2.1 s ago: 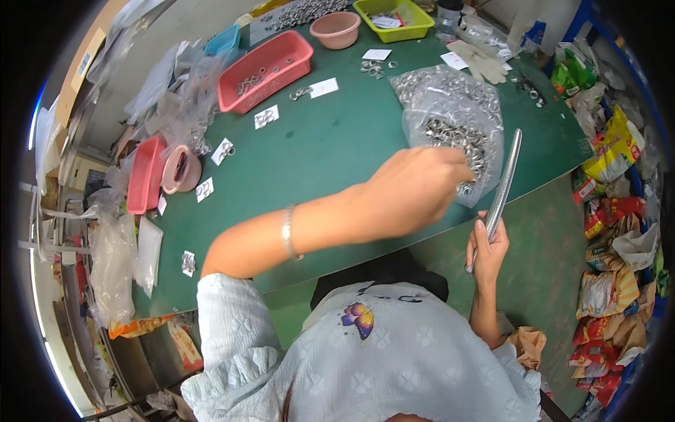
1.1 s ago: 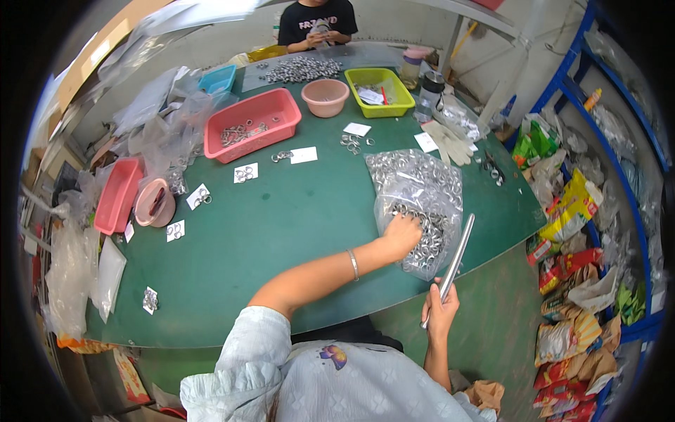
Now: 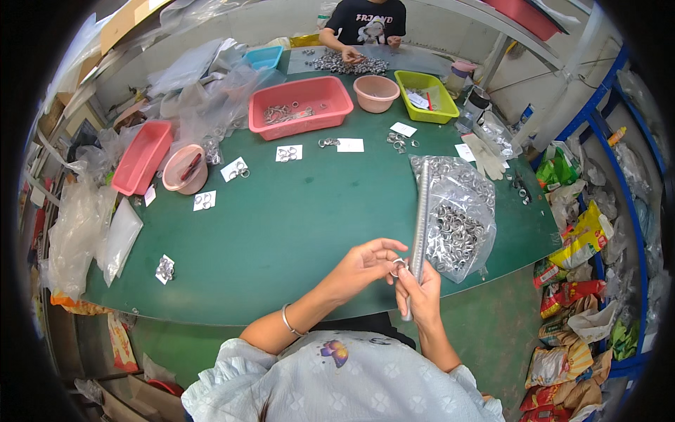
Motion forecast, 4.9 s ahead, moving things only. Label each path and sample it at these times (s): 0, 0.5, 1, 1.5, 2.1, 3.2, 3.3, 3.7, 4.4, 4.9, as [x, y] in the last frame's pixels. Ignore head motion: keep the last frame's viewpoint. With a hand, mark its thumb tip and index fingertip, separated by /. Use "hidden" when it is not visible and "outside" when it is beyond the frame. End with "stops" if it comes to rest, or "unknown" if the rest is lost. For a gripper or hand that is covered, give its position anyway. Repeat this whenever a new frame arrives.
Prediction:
tapered metal ring sizing rod: [419, 241] [388, 244] [389, 271] [366, 268] [356, 273] [339, 317] [337, 321] [346, 310] [356, 271] [365, 252]
silver ring: [399, 267] [379, 271] [319, 224] [380, 283] [372, 286] [360, 338] [359, 342] [357, 325] [367, 281] [376, 263]
left hand: [396, 266]/[405, 250] [373, 279]/[382, 261] [306, 231]/[322, 217] [371, 292]/[377, 270] [367, 293]/[372, 276] [357, 345]/[364, 327] [359, 351]/[365, 333] [347, 331]/[364, 315] [363, 283]/[370, 269] [374, 266]/[380, 254]
right hand: [401, 268]/[400, 266] [390, 261]/[381, 275] [396, 302]/[389, 300] [378, 309]/[381, 297] [374, 313]/[375, 300] [361, 356]/[367, 345] [361, 358]/[370, 346] [367, 354]/[365, 342] [376, 312]/[385, 300] [386, 295]/[388, 289]

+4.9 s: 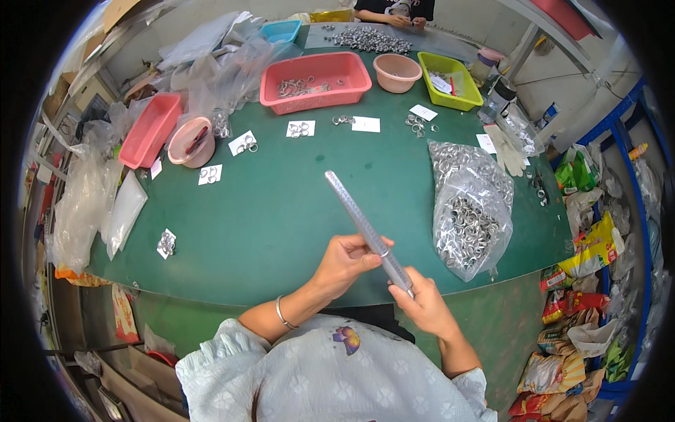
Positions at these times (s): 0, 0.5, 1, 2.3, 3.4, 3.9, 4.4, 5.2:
tapered metal ring sizing rod: [373, 239] [376, 252] [422, 250] [416, 248] hidden [478, 273] [371, 202] [367, 250]
silver ring: [384, 254] [330, 197] [349, 220] [414, 125] hidden hidden hidden hidden
silver ring: hidden hidden hidden hidden hidden hidden [344, 241] [300, 205]
left hand: [381, 257]/[389, 244] [323, 201]/[341, 188] [330, 210]/[354, 214] [412, 132]/[413, 127] [459, 222]/[464, 221] [422, 245]/[429, 240] [335, 243]/[343, 225] [288, 212]/[305, 196]
right hand: [391, 289]/[394, 281] [394, 295]/[400, 288] [431, 291]/[417, 297] [411, 281]/[411, 282] unknown

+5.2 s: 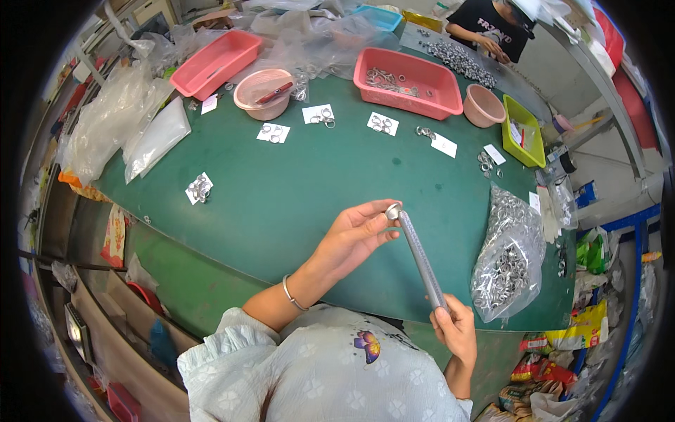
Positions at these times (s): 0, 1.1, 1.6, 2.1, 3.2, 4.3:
tapered metal ring sizing rod: [425, 271] [389, 301] [393, 303] [393, 307] [396, 301] [439, 285]
silver ring: [393, 212] [401, 311] [398, 308] [394, 306] [364, 263] [392, 319]
left hand: [381, 215]/[397, 204] [396, 323]/[407, 303] [391, 316]/[405, 298] [385, 311]/[403, 296] [350, 255]/[374, 261] [389, 334]/[400, 303]
right hand: [435, 309]/[429, 300] [402, 342]/[414, 322] [400, 353]/[411, 328] [397, 362]/[408, 329] [399, 344]/[400, 323] [400, 316]/[404, 298]

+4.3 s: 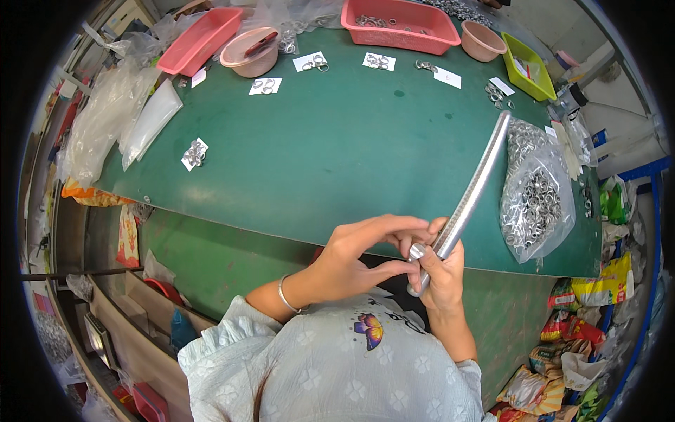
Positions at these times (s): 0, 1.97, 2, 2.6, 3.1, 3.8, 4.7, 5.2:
tapered metal ring sizing rod: [467, 205] [543, 249] [542, 249] [534, 243] [497, 214] [498, 209] [531, 281] [510, 265]
silver ring: [417, 251] [482, 286] [482, 286] [480, 287] [425, 180] hidden hidden hidden
left hand: [415, 271]/[423, 225] [471, 304]/[496, 282] [471, 304]/[496, 281] [474, 305]/[491, 277] [429, 195]/[431, 179] [415, 35]/[410, 35] [530, 205]/[531, 198] [495, 180]/[505, 198]
right hand: [425, 247]/[428, 227] [491, 278]/[497, 258] [491, 278]/[497, 257] [485, 275]/[490, 255] [466, 231]/[464, 224] [472, 224]/[471, 223] [509, 284]/[508, 281] [492, 290]/[487, 279]

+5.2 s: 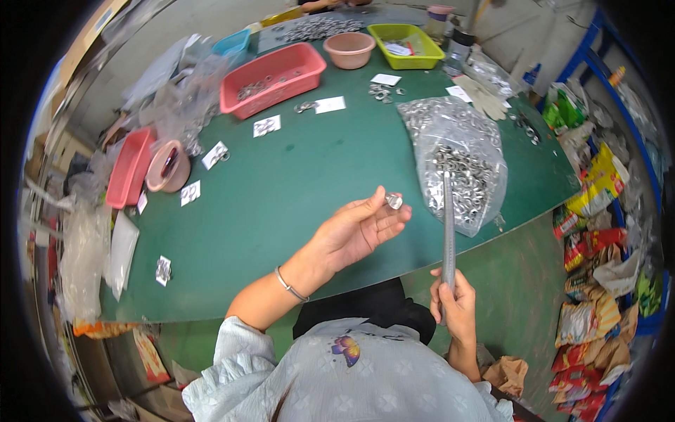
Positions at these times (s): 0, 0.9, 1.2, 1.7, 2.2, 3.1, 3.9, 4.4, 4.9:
tapered metal ring sizing rod: [449, 249] [401, 275] [402, 274] [391, 274] [371, 277] [355, 275] [353, 274] [351, 271] [356, 264]
silver ring: [393, 200] [338, 218] [339, 231] [356, 251] [372, 279] [376, 288] [378, 288] [374, 284] [378, 278]
left hand: [376, 188]/[398, 196] [333, 230]/[335, 207] [340, 244]/[338, 218] [351, 256]/[340, 227] [366, 293]/[372, 268] [372, 301]/[382, 277] [379, 302]/[385, 278] [375, 298]/[380, 275] [375, 288]/[382, 269]
right hand: [441, 282]/[433, 272] [413, 315]/[412, 301] [412, 315]/[414, 299] [402, 314]/[404, 299] [390, 310]/[395, 288] [383, 309]/[394, 285] [385, 308]/[397, 281] [383, 304]/[394, 280] [385, 298]/[393, 276]

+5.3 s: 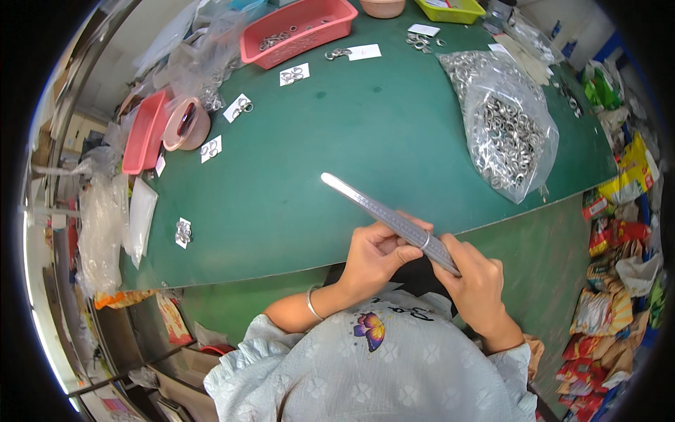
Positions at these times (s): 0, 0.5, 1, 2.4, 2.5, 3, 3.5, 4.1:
tapered metal ring sizing rod: [399, 225] [402, 217] [411, 202] [410, 258] [409, 257] [439, 194] [460, 184] [461, 186]
silver ring: [425, 242] [423, 232] [428, 217] hidden hidden [331, 184] [383, 117] hidden
left hand: [421, 250]/[428, 230] [422, 237]/[427, 221] [422, 221]/[429, 205] [404, 281]/[395, 265] [405, 281]/[390, 268] [321, 166]/[340, 182] [382, 99]/[392, 114] [439, 52]/[430, 44]
right hand: [436, 261]/[444, 239] [433, 247]/[439, 228] [429, 241]/[432, 237] [431, 269]/[444, 261] [436, 271]/[445, 260] [451, 232]/[464, 238] [460, 221]/[463, 227] [457, 215]/[463, 211]

